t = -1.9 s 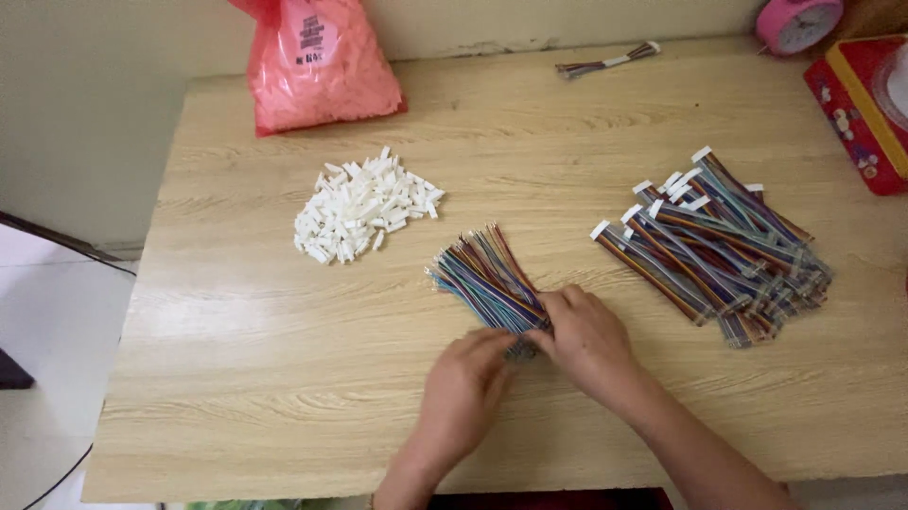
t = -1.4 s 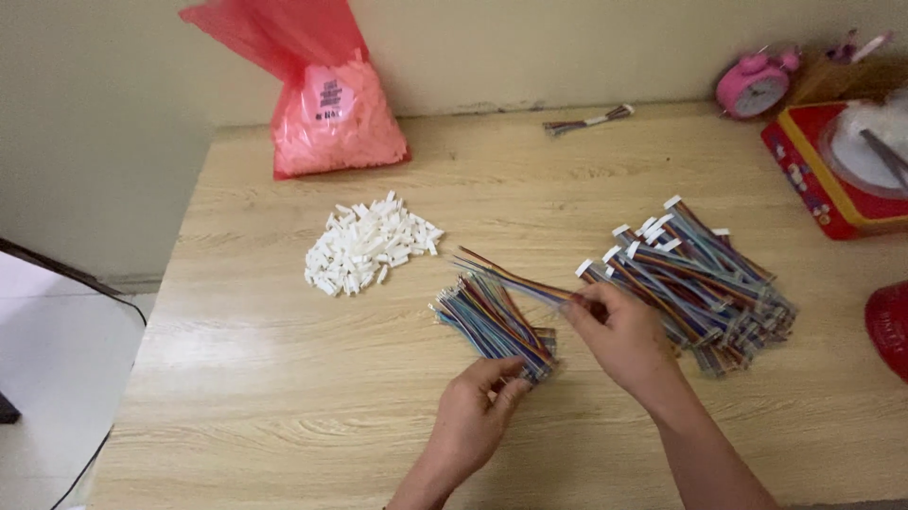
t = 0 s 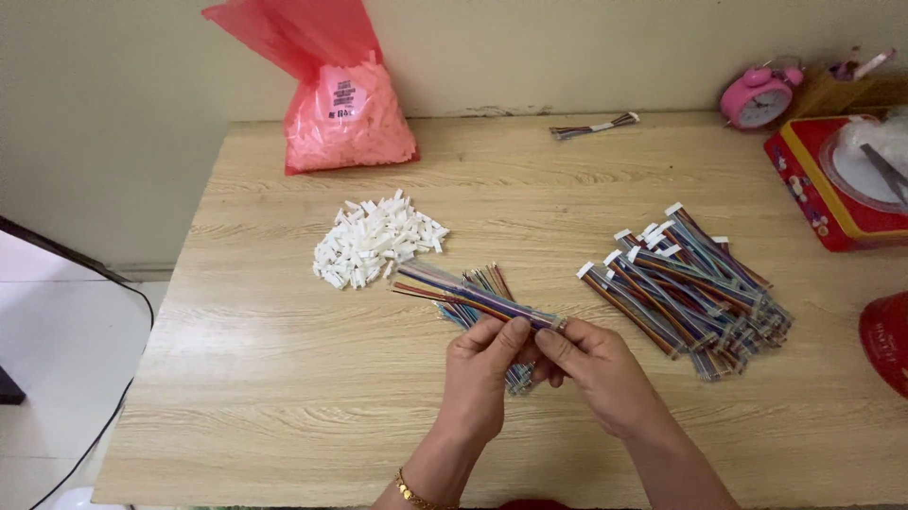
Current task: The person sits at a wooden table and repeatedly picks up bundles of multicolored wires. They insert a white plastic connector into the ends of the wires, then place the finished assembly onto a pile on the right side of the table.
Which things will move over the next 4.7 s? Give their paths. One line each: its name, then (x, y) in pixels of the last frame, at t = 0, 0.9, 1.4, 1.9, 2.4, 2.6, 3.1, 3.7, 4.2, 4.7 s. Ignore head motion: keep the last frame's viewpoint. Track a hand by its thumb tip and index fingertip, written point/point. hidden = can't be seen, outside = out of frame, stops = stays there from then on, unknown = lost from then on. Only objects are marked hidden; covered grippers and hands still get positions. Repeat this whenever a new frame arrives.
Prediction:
multicolored wire bundle: (480, 299) (497, 297) (500, 303) (514, 312) (529, 329) (537, 324) (559, 323) (560, 328) (561, 325) (571, 332)
left hand: (520, 326)/(531, 334) (522, 320)/(532, 332) (532, 325)/(543, 341) (509, 314)/(523, 329) (480, 299)/(488, 316) (498, 308)/(509, 322) (509, 324)/(519, 325) (505, 337)/(517, 335) (497, 322)/(520, 325) (503, 329)/(513, 334)
right hand: (548, 336)/(535, 352) (556, 329)/(549, 330) (553, 342)/(546, 347) (566, 347)/(560, 355) (589, 322)/(600, 301) (536, 342)/(529, 321) (524, 335)/(519, 333) (525, 350)/(528, 359) (524, 335)/(525, 347) (526, 336)/(526, 344)

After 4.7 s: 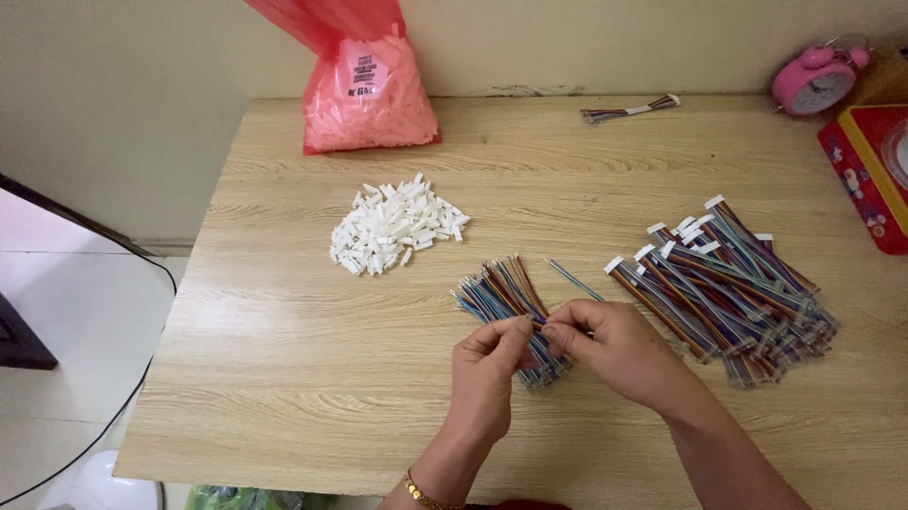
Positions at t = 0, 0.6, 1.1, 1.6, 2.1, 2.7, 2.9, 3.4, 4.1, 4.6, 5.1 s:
multicolored wire bundle: (596, 329) (595, 330) (595, 332) (589, 324) (597, 321) (616, 324) (620, 326) (593, 333) (606, 352) (613, 355) (617, 359)
left hand: (523, 323)/(534, 328) (524, 324)/(534, 327) (520, 322)/(534, 323) (535, 320)/(541, 328) (544, 315)/(545, 324) (419, 267)/(404, 252) (415, 259)/(407, 254) (525, 352)/(530, 340) (502, 339)/(519, 322) (511, 344)/(530, 329) (514, 347)/(532, 332)
right hand: (548, 331)/(548, 338) (543, 332)/(543, 337) (548, 335)/(552, 339) (551, 334)/(552, 335) (562, 328)/(559, 335) (576, 327)/(573, 338) (576, 327)/(573, 340) (550, 342)/(544, 349) (541, 361)/(552, 368) (540, 368)/(557, 372) (545, 367)/(561, 365)

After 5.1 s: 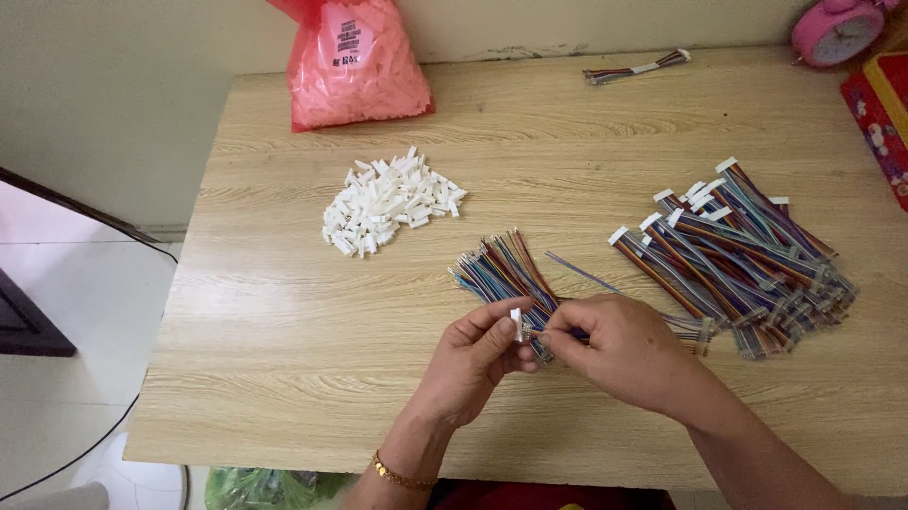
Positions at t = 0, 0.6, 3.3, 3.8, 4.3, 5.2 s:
multicolored wire bundle: (619, 330) (621, 328) (669, 340) (705, 378) (676, 367) (615, 342)
white plastic connector: (516, 324) (521, 326) hidden hidden (525, 345) (534, 349)
left hand: (510, 322)/(529, 305) (508, 318)/(534, 307) (485, 333)/(493, 319) (428, 357)/(431, 351) (516, 345)/(521, 327) (530, 352)/(539, 322)
right hand: (542, 342)/(560, 338) (543, 343)/(560, 337) (615, 329)/(620, 321) (630, 377)/(635, 370) unknown

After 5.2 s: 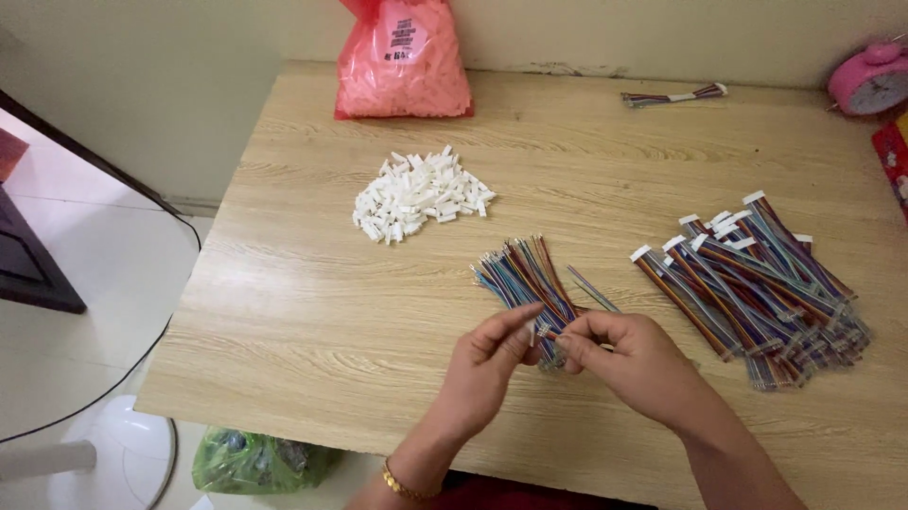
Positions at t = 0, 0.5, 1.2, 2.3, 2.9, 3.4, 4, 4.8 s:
multicolored wire bundle: (613, 334) (616, 338) (630, 349) (646, 346) (644, 346) (643, 348) (643, 349) (653, 352)
white plastic connector: (531, 333) (535, 330) (540, 326) (546, 331) stops
left hand: (527, 334)/(539, 307) (541, 348)/(548, 305) (530, 326)/(548, 305) (542, 336)/(554, 311) stops

